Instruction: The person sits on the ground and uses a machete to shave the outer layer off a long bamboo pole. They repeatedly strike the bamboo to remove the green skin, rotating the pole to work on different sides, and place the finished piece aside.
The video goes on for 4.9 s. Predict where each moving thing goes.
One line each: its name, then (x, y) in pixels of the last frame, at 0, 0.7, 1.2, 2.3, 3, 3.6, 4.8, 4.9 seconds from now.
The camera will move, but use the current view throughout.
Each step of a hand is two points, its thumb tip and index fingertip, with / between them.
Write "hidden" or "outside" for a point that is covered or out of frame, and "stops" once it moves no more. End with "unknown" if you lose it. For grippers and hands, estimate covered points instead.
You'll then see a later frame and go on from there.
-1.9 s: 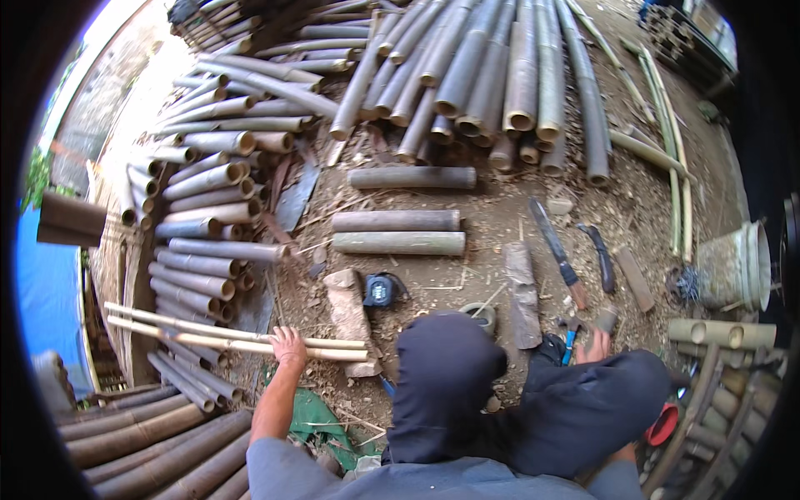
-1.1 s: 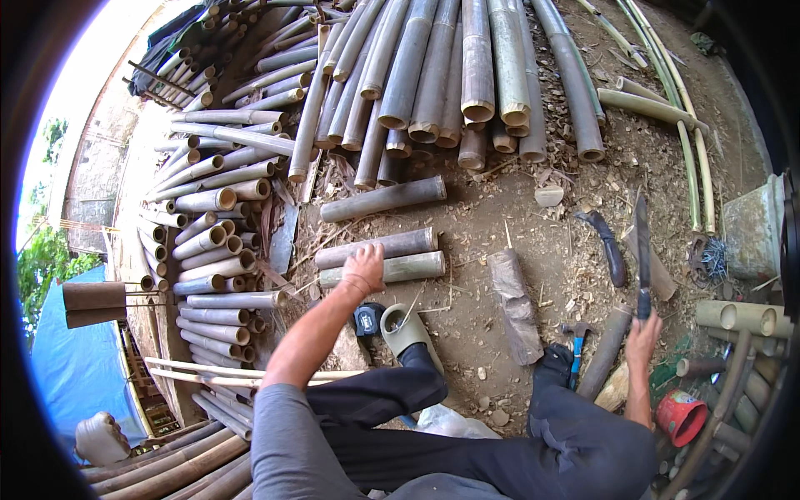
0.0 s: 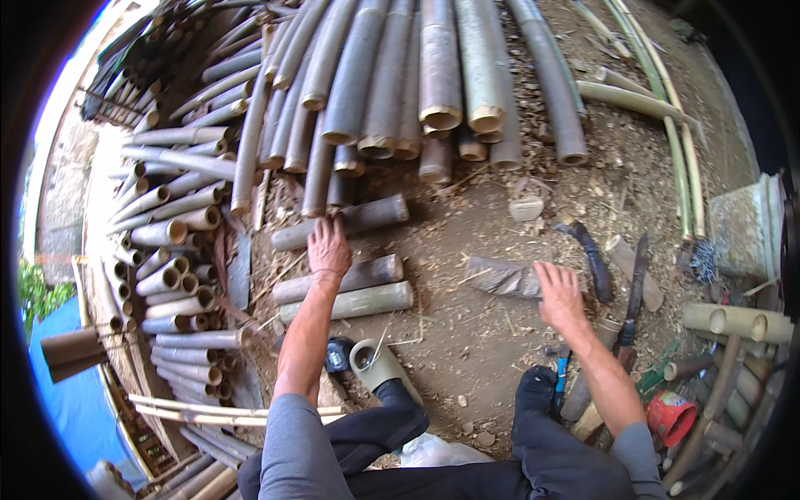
long green and pale bamboo pole: (559, 56) (559, 56) (559, 56) (590, 61) (628, 159) (398, 253) (433, 328) (429, 333)
machete with wooden handle: (635, 295) (635, 295) (635, 295) (635, 295) (635, 295) (635, 295) (640, 288) (623, 278)
short grey bamboo tube: (340, 222) (455, 303) (490, 324) (496, 330) (503, 356) (495, 330) (351, 225) (351, 225)
left hand: (340, 242)/(332, 212) (467, 326)/(451, 299) (499, 337)/(478, 322) (511, 339)/(481, 323) (441, 240)/(531, 141) (315, 310)/(306, 284) (347, 400)/(338, 389) (332, 401)/(320, 392)
right hand: (544, 300)/(537, 263) (533, 278)/(526, 245) (544, 281)/(557, 263) (602, 211)/(576, 204) (609, 378)/(625, 346) (492, 361)/(529, 323) (624, 326)/(633, 319) (613, 324)/(623, 316)

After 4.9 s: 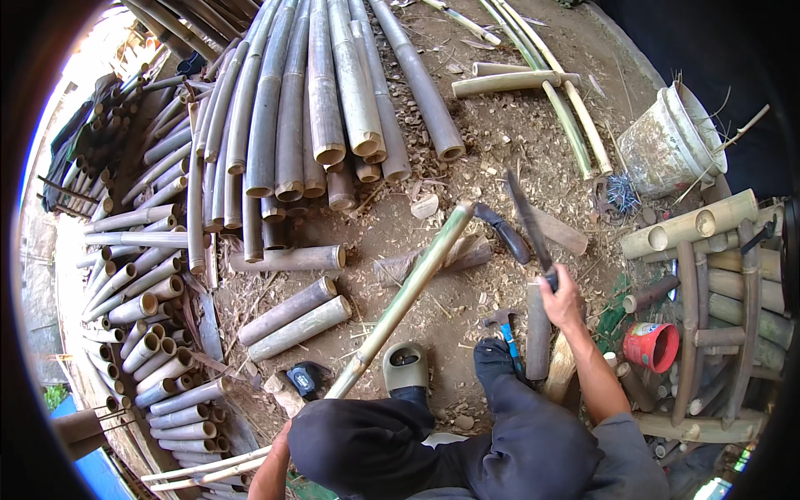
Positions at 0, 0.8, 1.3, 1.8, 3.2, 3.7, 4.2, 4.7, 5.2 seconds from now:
long green and pale bamboo pole: (378, 335) (371, 350) (385, 328) (389, 322) (398, 335) (401, 333) (401, 334) (406, 333) (408, 331)
machete with wooden handle: (534, 234) (499, 268) (459, 270) (435, 307) (472, 267) (479, 270) (488, 252) (491, 251) (455, 306)
left hand: (314, 421)/(303, 416) (365, 380)/(348, 372) (385, 354)/(367, 348) (388, 359)/(375, 353) (403, 364)/(380, 359) (401, 364)/(381, 360) (399, 368)/(387, 355) (402, 365)/(385, 355) (402, 363)/(385, 354)
right hand: (540, 278)/(549, 268) (488, 307)/(501, 308) (476, 296)/(495, 294) (464, 316)/(487, 302) (492, 296)/(513, 298) (499, 281)/(520, 287) (503, 269)/(520, 286) (506, 276)/(525, 286) (485, 317)/(505, 310)

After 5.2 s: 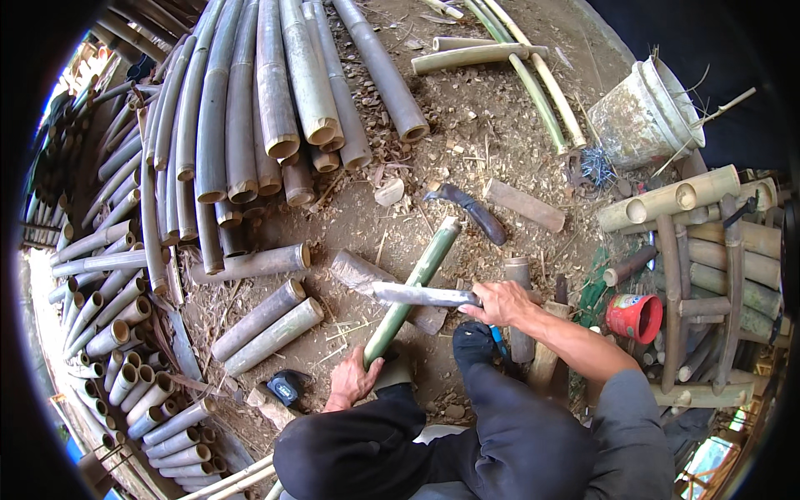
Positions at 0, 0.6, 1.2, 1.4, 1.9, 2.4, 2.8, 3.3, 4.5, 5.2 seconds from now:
long green and pale bamboo pole: (384, 334) (383, 335) (383, 335) (384, 331) (389, 330) (385, 334) (391, 329) (385, 331) (385, 327) (394, 315)
machete with wooden handle: (429, 296) (439, 273) (430, 285) (437, 256) (496, 206) (429, 294) (503, 202) (435, 292) (438, 287) (495, 208)
left hand: (381, 361)/(362, 354) (385, 354)/(363, 354) (387, 354)/(368, 342) (389, 354)/(370, 341) (391, 359)/(372, 346) (387, 352)/(367, 350) (394, 351)/(371, 354) (384, 347)/(366, 350) stops
right hand: (463, 307)/(482, 296) (475, 273)/(496, 273) (461, 300)/(485, 292) (459, 281)/(483, 285) (505, 229)/(518, 250) (463, 306)/(483, 290) (510, 225)/(521, 247) (470, 293)/(496, 286) (472, 289)/(495, 284) (508, 233)/(523, 251)

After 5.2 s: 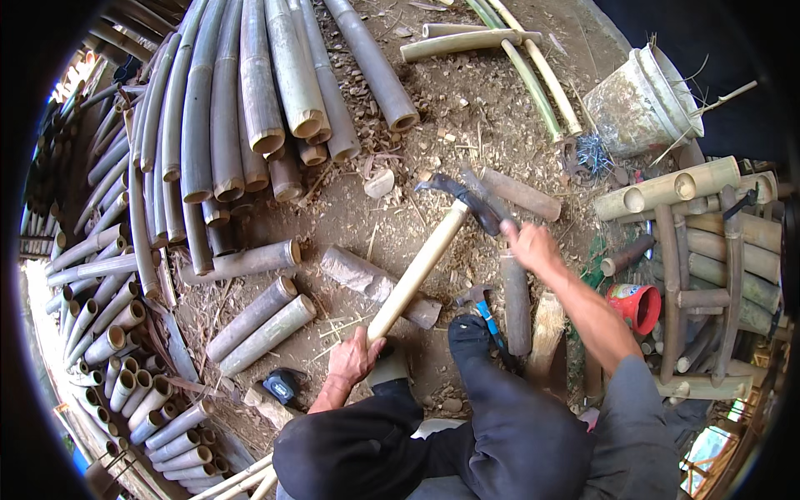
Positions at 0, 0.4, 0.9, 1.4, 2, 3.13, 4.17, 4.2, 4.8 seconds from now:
machete with wooden handle: (489, 200) (459, 220) (462, 233) (450, 242) (452, 236) (446, 248) (423, 279) (422, 289) (435, 254)
left hand: (382, 341)/(362, 339) (378, 336)/(362, 339) (379, 340)/(361, 346) (379, 341)/(370, 346) (376, 336)/(370, 351) (378, 339)/(367, 348) (371, 330)/(371, 348) (371, 329)/(370, 346) (359, 329)/(366, 354)
right hand: (502, 225)/(518, 244) (482, 253)/(500, 264) (487, 242)/(509, 254) (476, 263)/(497, 270) (476, 254)/(496, 268) (482, 245)/(500, 256) (460, 288)/(483, 282) (458, 295)/(483, 285) (468, 268)/(490, 265)

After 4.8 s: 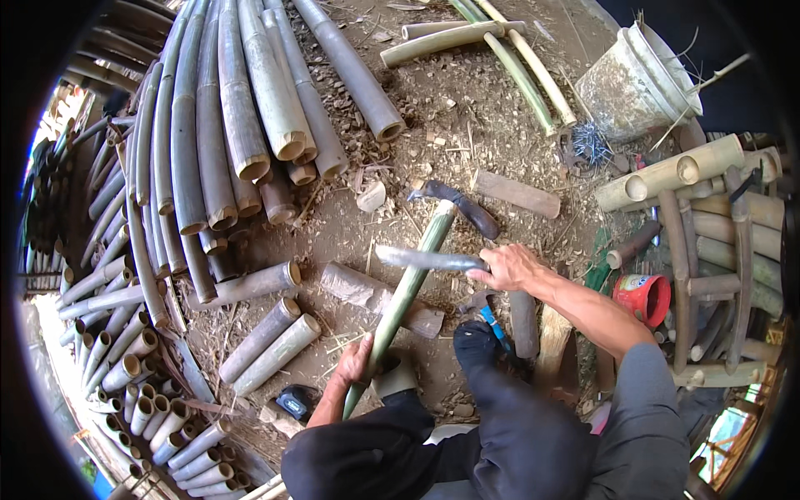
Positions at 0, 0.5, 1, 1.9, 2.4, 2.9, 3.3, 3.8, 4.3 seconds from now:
long green and pale bamboo pole: (389, 324) (391, 324) (374, 323) (378, 333) (380, 335) (379, 331) (360, 313) (368, 311) (367, 311)
machete with wooden handle: (436, 260) (506, 171) (452, 242) (396, 289) (396, 293) (418, 267) (408, 257) (397, 245) (381, 275)
left hand: (366, 338)/(375, 362) (363, 389)/(344, 379) (363, 388)/(343, 379) (347, 411)/(335, 407) (350, 412)/(338, 408) (348, 412)/(337, 406) (333, 398)/(323, 397) stops
right hand: (470, 272)/(494, 267) (514, 205)/(525, 219) (479, 287)/(471, 280) (422, 314)/(429, 318) (423, 322)/(429, 329) (429, 300)/(436, 309) (429, 284)/(429, 291) (411, 276)/(415, 281) (408, 297)/(413, 302)

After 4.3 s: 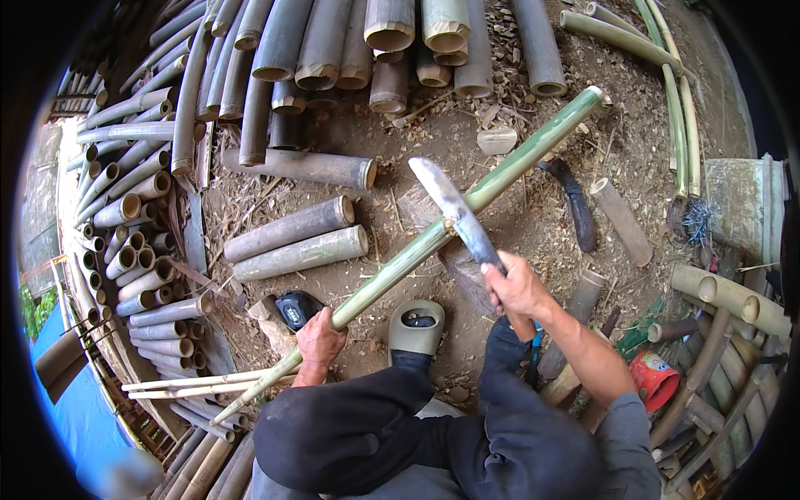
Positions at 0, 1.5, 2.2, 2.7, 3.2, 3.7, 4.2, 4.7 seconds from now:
machete with wooden handle: (466, 226) (529, 203) (539, 198) (547, 191) (459, 244) (475, 225) (486, 216) (525, 202)
right hand: (483, 266)/(484, 273) (529, 234)/(524, 242) (525, 234)/(521, 243) (545, 217)/(538, 228) (483, 279)/(486, 290) (488, 269)/(490, 280) (488, 264)/(487, 272) (521, 237)/(521, 246)

